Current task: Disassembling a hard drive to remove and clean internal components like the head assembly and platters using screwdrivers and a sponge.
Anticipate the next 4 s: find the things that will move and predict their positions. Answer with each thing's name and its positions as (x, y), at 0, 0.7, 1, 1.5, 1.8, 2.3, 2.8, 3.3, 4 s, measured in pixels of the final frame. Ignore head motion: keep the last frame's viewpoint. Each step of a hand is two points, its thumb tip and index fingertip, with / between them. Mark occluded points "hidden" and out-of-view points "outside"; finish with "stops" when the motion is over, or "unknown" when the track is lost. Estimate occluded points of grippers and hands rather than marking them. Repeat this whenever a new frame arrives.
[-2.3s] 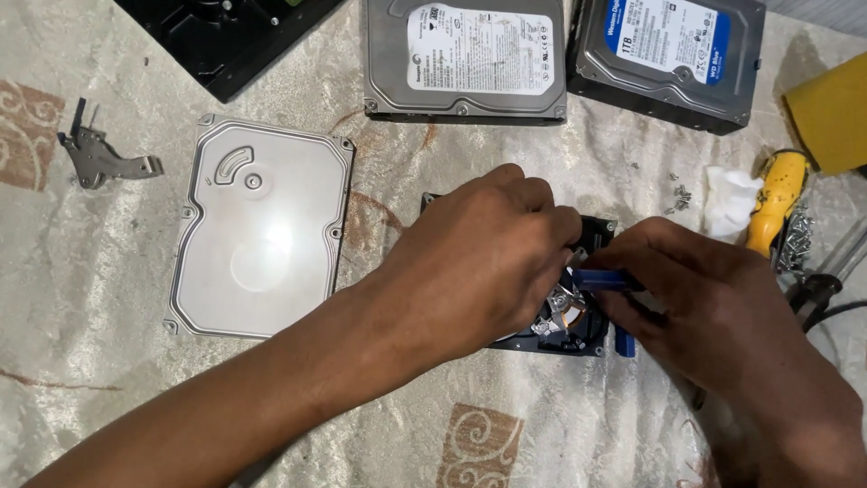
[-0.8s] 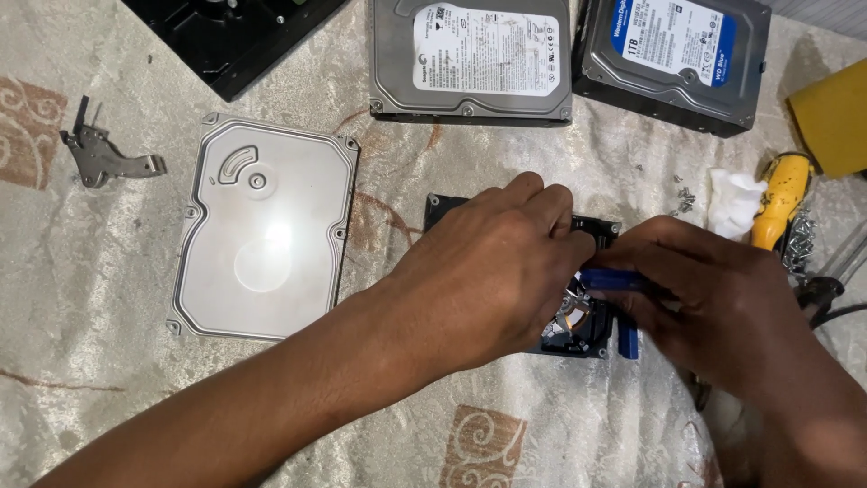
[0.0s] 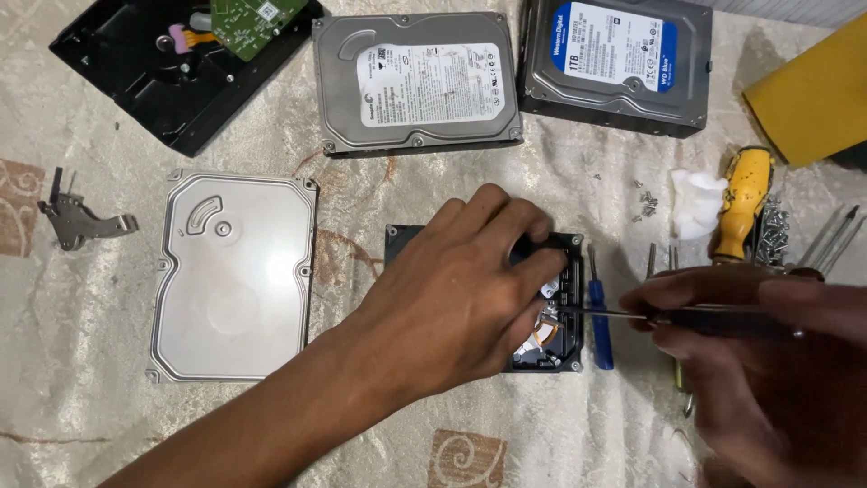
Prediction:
screwdriver with translucent dark blue handle: (684, 320) (651, 318) (644, 315) (640, 305) (634, 308) (638, 294) (650, 308) (614, 305) (631, 323)
left hand: (530, 312)/(545, 265) (534, 348)/(522, 290) (530, 351)/(525, 287) (530, 352)/(524, 288) (532, 352)/(526, 285) (537, 350)/(538, 285) (545, 332)/(533, 293) (549, 324)/(513, 304) (538, 345)/(513, 325)
right hand: (698, 366)/(766, 288) (640, 349)/(699, 327) (633, 353)/(670, 322) (630, 335)/(673, 293) (662, 342)/(660, 299) (630, 313)/(648, 266) (583, 342)/(749, 359) (586, 353)/(638, 292) (546, 323)/(699, 377)

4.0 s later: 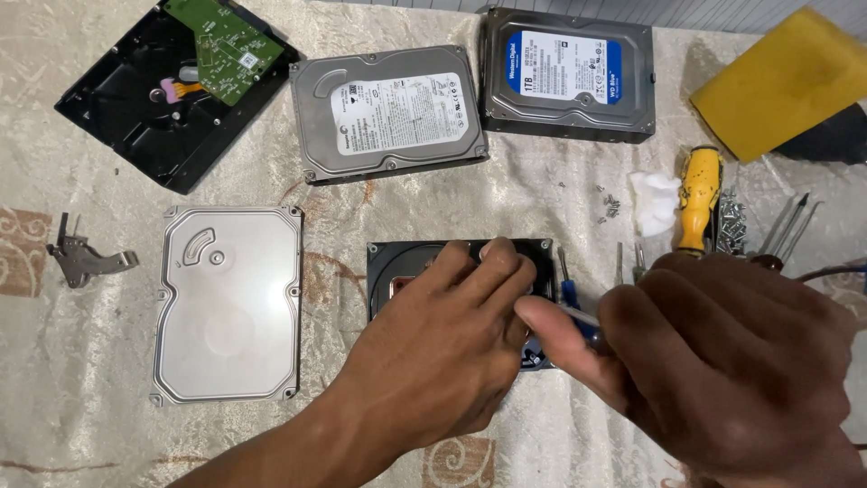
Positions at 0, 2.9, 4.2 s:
screwdriver with translucent dark blue handle: (583, 316) (569, 301) (543, 295)
left hand: (513, 346)/(490, 329) (524, 311)/(496, 305) (538, 291)/(532, 280)
right hand: (510, 322)/(644, 359) (570, 330)/(566, 264) (609, 342)/(543, 308)

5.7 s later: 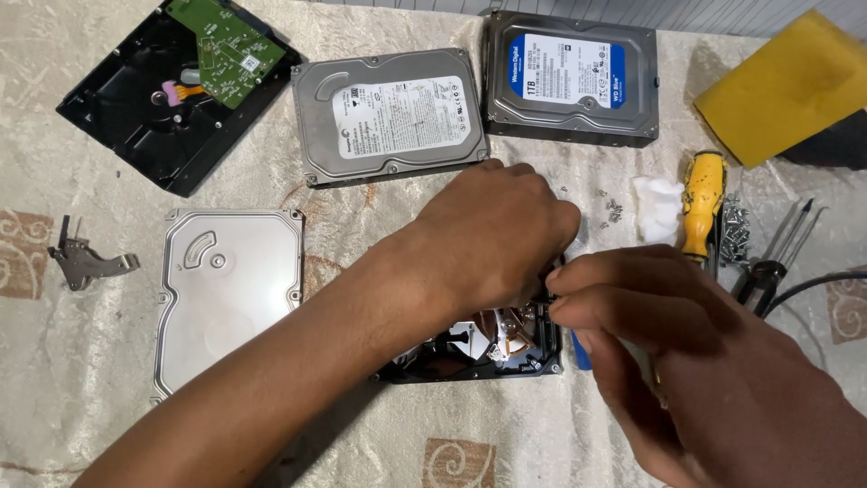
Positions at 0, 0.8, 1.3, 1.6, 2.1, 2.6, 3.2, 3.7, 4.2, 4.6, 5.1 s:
screwdriver with translucent dark blue handle: (550, 300) (534, 308) (572, 331) (603, 304) (576, 318) (569, 296) (592, 318) (573, 317) (576, 310) (575, 315) (584, 311)
right hand: (587, 331)/(553, 318) (583, 358)/(537, 320) (530, 361)/(602, 337) (577, 329)/(630, 275) (582, 336)/(583, 302) (567, 306)/(593, 250) (572, 326)/(655, 336) (567, 342)/(574, 305) (572, 331)/(606, 303) (564, 331)/(614, 321) (571, 321)/(629, 322)

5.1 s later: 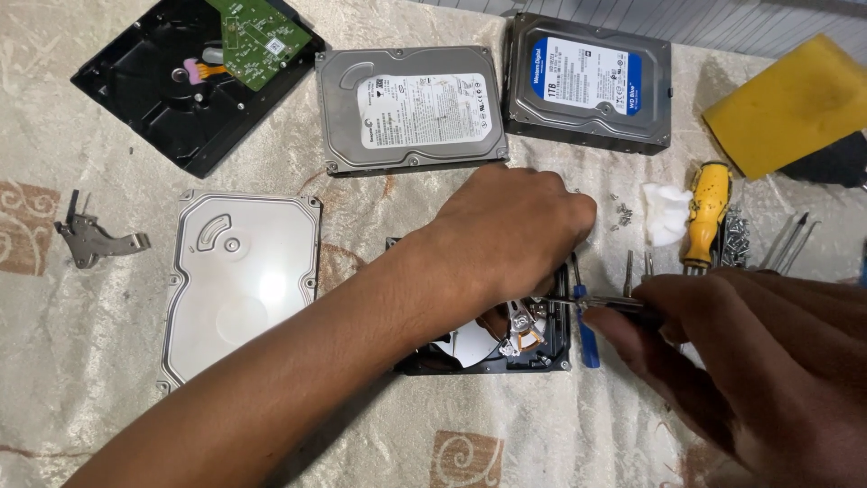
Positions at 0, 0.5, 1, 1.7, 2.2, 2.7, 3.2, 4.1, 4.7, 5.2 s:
screwdriver with translucent dark blue handle: (610, 306) (782, 275) (792, 193) (801, 302) (746, 341) (730, 336) (642, 292) (579, 287) (564, 285) (559, 284)
tiny metal screw: hidden hidden hidden (635, 184) (681, 236) (685, 243) hidden hidden hidden hidden
left hand: (550, 261)/(559, 243) (543, 248)/(542, 259) (568, 169)/(582, 181) (617, 207)/(641, 182) (669, 239)/(666, 226) (684, 248)/(670, 243) (516, 310)/(549, 224) (486, 326)/(535, 222) (482, 324)/(531, 218) (482, 318)/(525, 209)
right hand: (596, 316)/(654, 319) (843, 362)/(803, 286) (817, 202)/(848, 188) outside/(824, 260) (665, 270)/(683, 276) (673, 261)/(701, 245) (588, 279)/(599, 270) (568, 281)/(553, 273) (573, 284)/(568, 273) (569, 296)/(569, 275)

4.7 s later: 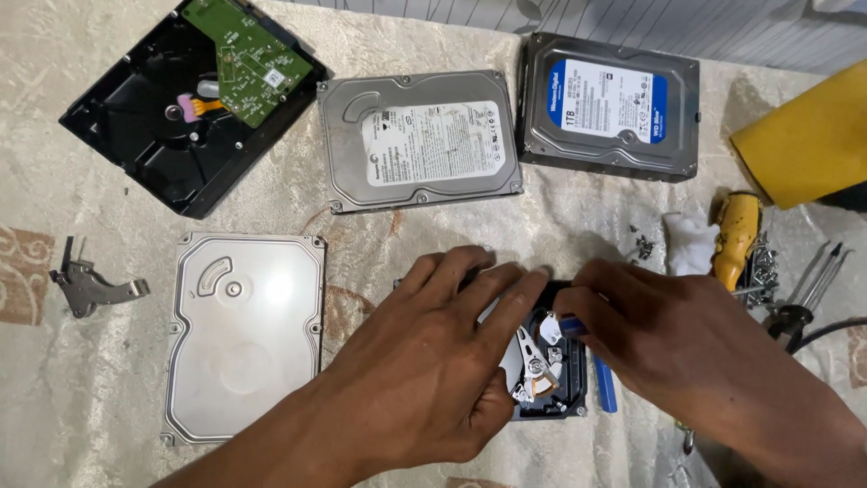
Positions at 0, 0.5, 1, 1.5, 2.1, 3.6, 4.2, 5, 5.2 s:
screwdriver with translucent dark blue handle: (574, 325) (569, 323) (563, 320) (580, 309) (654, 299) (656, 351) (650, 355) (638, 333) (632, 364)
left hand: (488, 380)/(541, 271) (488, 373)/(534, 258) (483, 373)/(543, 262) (482, 378)/(544, 270) (519, 384)/(556, 289) (548, 399)/(555, 314) (537, 398)/(556, 315) (531, 390)/(553, 312) (530, 389)/(552, 310)
right hand: (584, 324)/(579, 313) (579, 335)/(580, 315) (573, 324)/(572, 316) (560, 336)/(547, 307) (631, 318)/(606, 288) (623, 365)/(649, 329) (611, 368)/(642, 335) (596, 350)/(625, 311) (604, 376)/(621, 341)

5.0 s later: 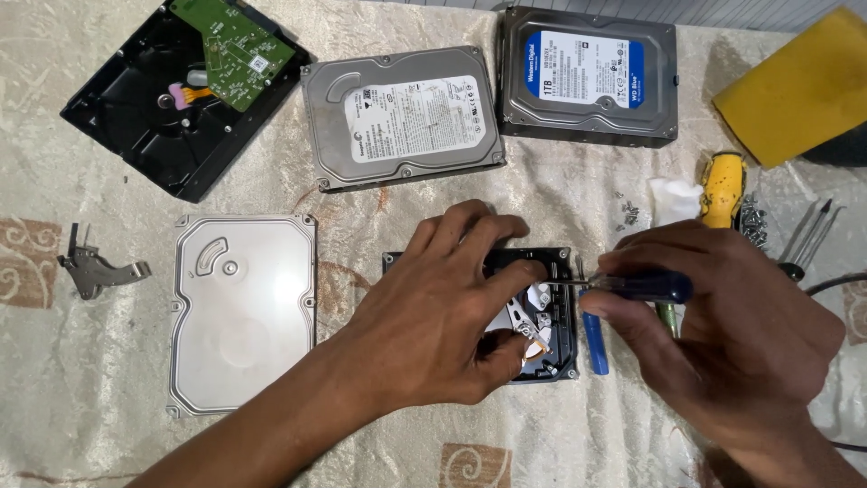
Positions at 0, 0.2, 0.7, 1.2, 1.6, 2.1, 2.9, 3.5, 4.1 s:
screwdriver with translucent dark blue handle: (620, 285) (608, 305) (607, 291) (639, 289) (651, 294) (669, 259) (595, 267) (611, 267) (626, 292)
left hand: (521, 349)/(539, 272) (520, 348)/(538, 271) (516, 346)/(536, 272) (512, 337)/(540, 271) (513, 328)/(543, 273) (624, 300)/(600, 286) (597, 297)/(597, 287) (609, 294)/(587, 281) (620, 333)/(604, 297)
right hand: (580, 303)/(608, 265) (582, 318)/(597, 285) (587, 325)/(617, 261) (590, 301)/(674, 283) (567, 271)/(723, 356) (583, 258)/(690, 259) (601, 324)/(599, 264) (622, 299)/(597, 262) (635, 317)/(600, 289)

